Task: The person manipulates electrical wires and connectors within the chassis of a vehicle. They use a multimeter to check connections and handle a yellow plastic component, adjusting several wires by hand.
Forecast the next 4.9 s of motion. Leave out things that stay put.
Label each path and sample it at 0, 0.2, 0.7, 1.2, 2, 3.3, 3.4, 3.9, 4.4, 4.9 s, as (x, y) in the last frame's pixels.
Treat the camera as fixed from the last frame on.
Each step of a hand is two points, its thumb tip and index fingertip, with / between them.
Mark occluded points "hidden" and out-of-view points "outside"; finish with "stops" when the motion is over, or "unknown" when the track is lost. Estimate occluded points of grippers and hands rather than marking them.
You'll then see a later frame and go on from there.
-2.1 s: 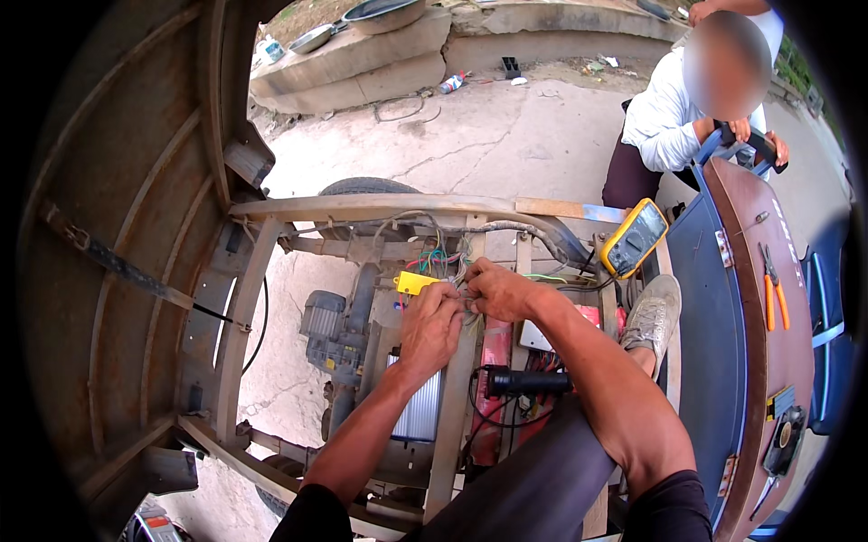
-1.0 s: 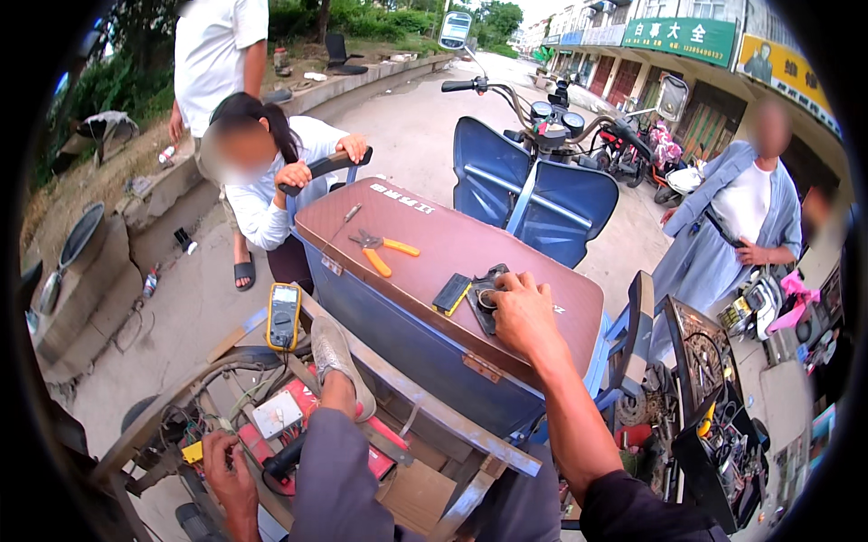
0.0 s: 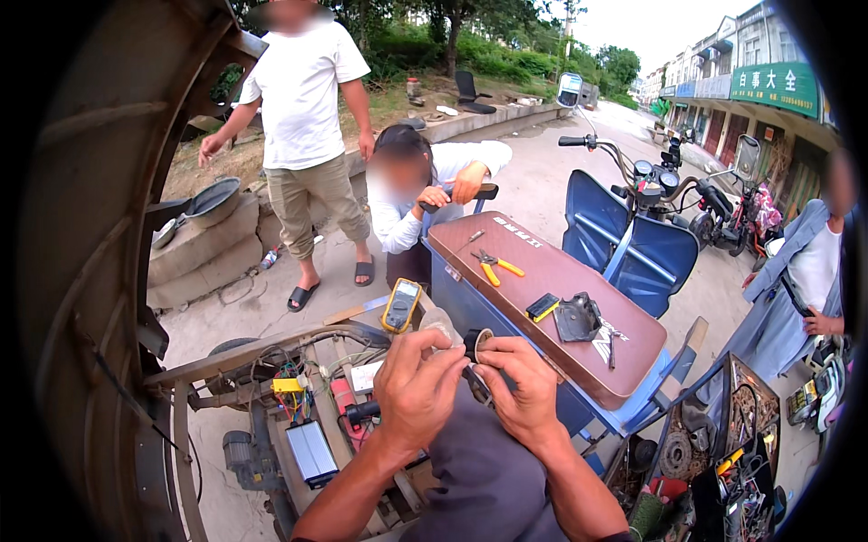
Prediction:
roll of black electrical tape: (479, 344) (470, 342) (501, 333) (449, 333) (492, 342) (574, 314) stops
left hand: (457, 365)/(460, 346) (451, 363)/(449, 354) (477, 374)/(465, 366) (426, 366)/(420, 365) (457, 379)/(457, 364) (310, 393)/(306, 388) (313, 391)/(308, 386) (321, 399)/(313, 391) (314, 397)/(305, 389) (316, 402)/(306, 393)
right hand: (480, 370)/(483, 356) (477, 368)/(476, 353) (506, 351)/(500, 346) (451, 348)/(454, 341) (476, 366)/(484, 362) (376, 338)/(374, 338) (365, 346)/(365, 346) (324, 388)/(322, 387) stops

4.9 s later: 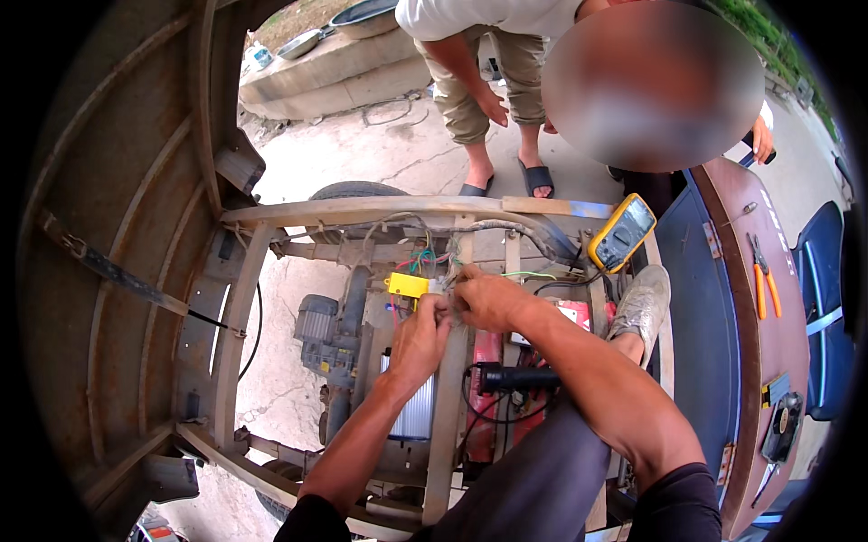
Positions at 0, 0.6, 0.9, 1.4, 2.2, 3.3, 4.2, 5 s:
left hand: (448, 320)/(439, 304) (450, 313)/(440, 297) (447, 313)/(446, 309) (453, 318)/(457, 319) (456, 321)/(451, 293) (450, 321)/(447, 315) (444, 331)/(445, 320) (443, 310)/(439, 309)

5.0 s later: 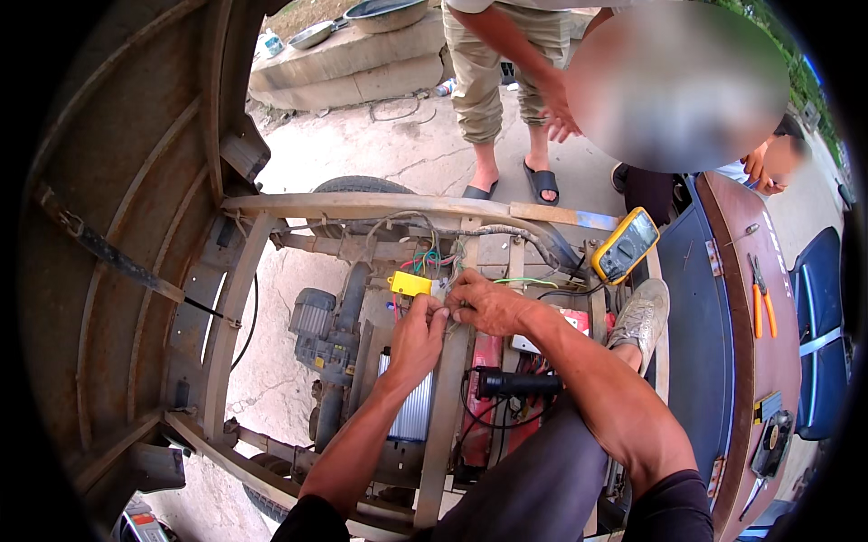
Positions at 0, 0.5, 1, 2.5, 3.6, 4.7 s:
left hand: (443, 312)/(439, 310) (445, 324)/(447, 313) (444, 331)/(444, 321) (442, 338)/(444, 329) (441, 316)/(437, 313) (440, 321)/(440, 320)

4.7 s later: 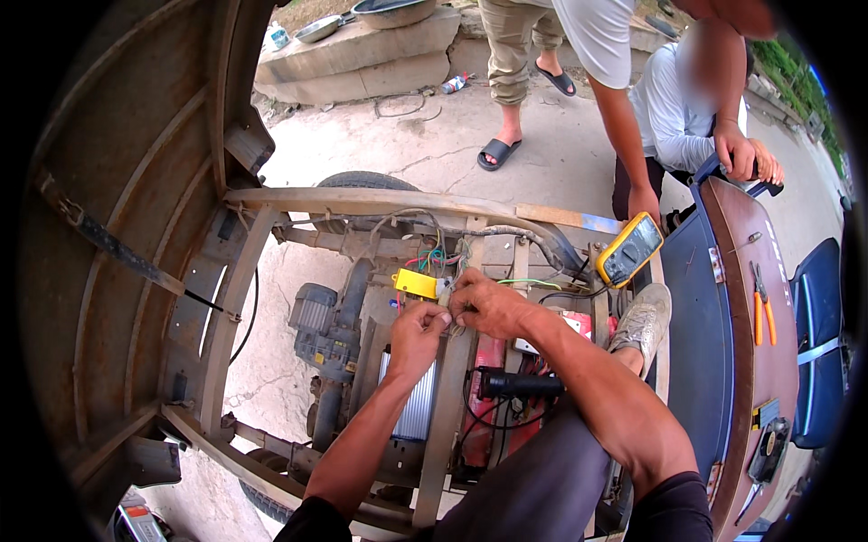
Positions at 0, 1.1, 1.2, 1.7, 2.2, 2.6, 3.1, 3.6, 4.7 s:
bundle of thin electrical wires: (450, 306) (453, 308) (455, 308) (453, 309) (457, 304) (449, 305) (450, 305) (444, 305) (437, 293)
left hand: (445, 320)/(445, 319) (447, 320)/(442, 320) (445, 319)/(442, 316) (447, 329)/(445, 317) (447, 332)/(447, 327) (440, 331)/(442, 323) (444, 332)/(442, 329) (435, 329)/(432, 326) (425, 305)/(422, 304)
right hand: (463, 322)/(458, 318) (470, 320)/(458, 306) (469, 321)/(459, 307) (470, 321)/(463, 309) (465, 309)/(461, 303) (456, 307)/(456, 300) (455, 304)/(453, 300) (469, 245)/(472, 227) (611, 520)/(624, 513)

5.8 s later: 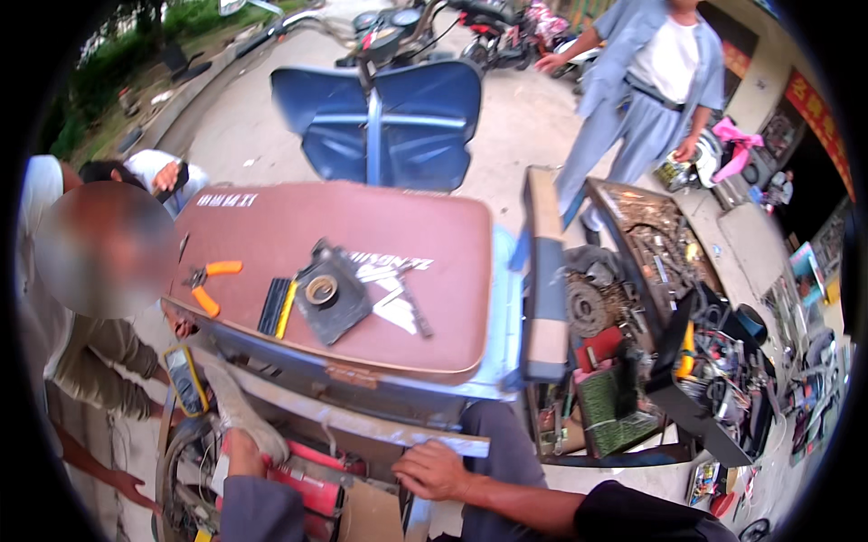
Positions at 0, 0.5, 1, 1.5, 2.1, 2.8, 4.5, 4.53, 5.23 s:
roll of black electrical tape: (321, 290) (321, 290) (321, 290) (321, 290) (354, 261) (220, 470) hidden hidden (353, 299)
bundle of thin electrical wires: hidden hidden (219, 514) (218, 504) (219, 505) (205, 531) stops
left hand: (220, 489)/(219, 490) (215, 498)/(214, 499) (231, 518)/(230, 518) (230, 511)/(228, 511) (233, 511)/(227, 508) (228, 504)/(201, 494) (270, 522)/(243, 517) (277, 523)/(250, 520) outside
right hand: (405, 474)/(403, 468) (408, 465)/(406, 460) (417, 460)/(416, 457) (411, 426)/(402, 419) (367, 274)/(361, 269) (250, 493)/(233, 487) (264, 503)/(262, 503) (264, 509)/(263, 509) (315, 276)/(303, 260)

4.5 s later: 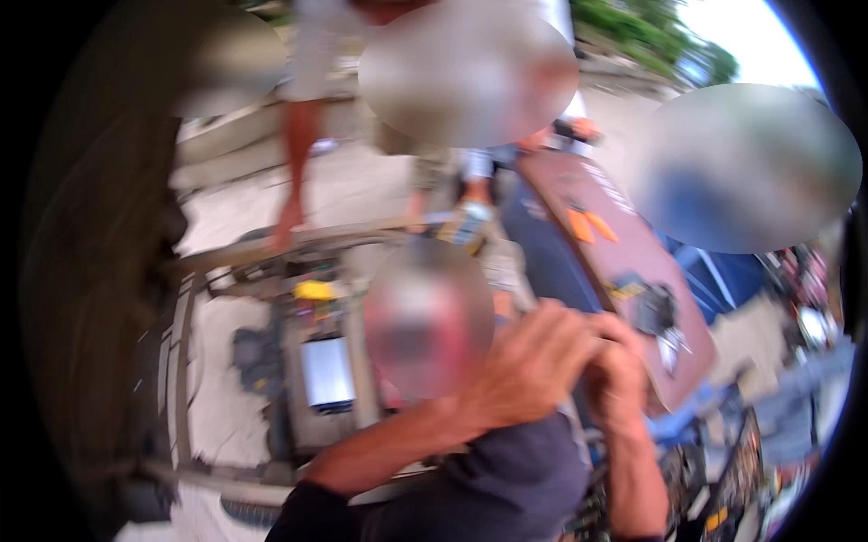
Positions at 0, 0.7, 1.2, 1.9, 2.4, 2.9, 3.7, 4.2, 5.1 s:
left hand: (572, 360)/(583, 341) (309, 312)/(308, 308) (343, 323)/(339, 313) (337, 326)/(330, 320) (336, 319)/(340, 315) (340, 319)/(345, 317) (347, 322)/(337, 303) (339, 319)/(333, 318) (344, 327)/(342, 322)
right hand: (591, 345)/(579, 345) (657, 284)/(658, 272) (373, 290)/(369, 294) (355, 314)/(349, 313) stops

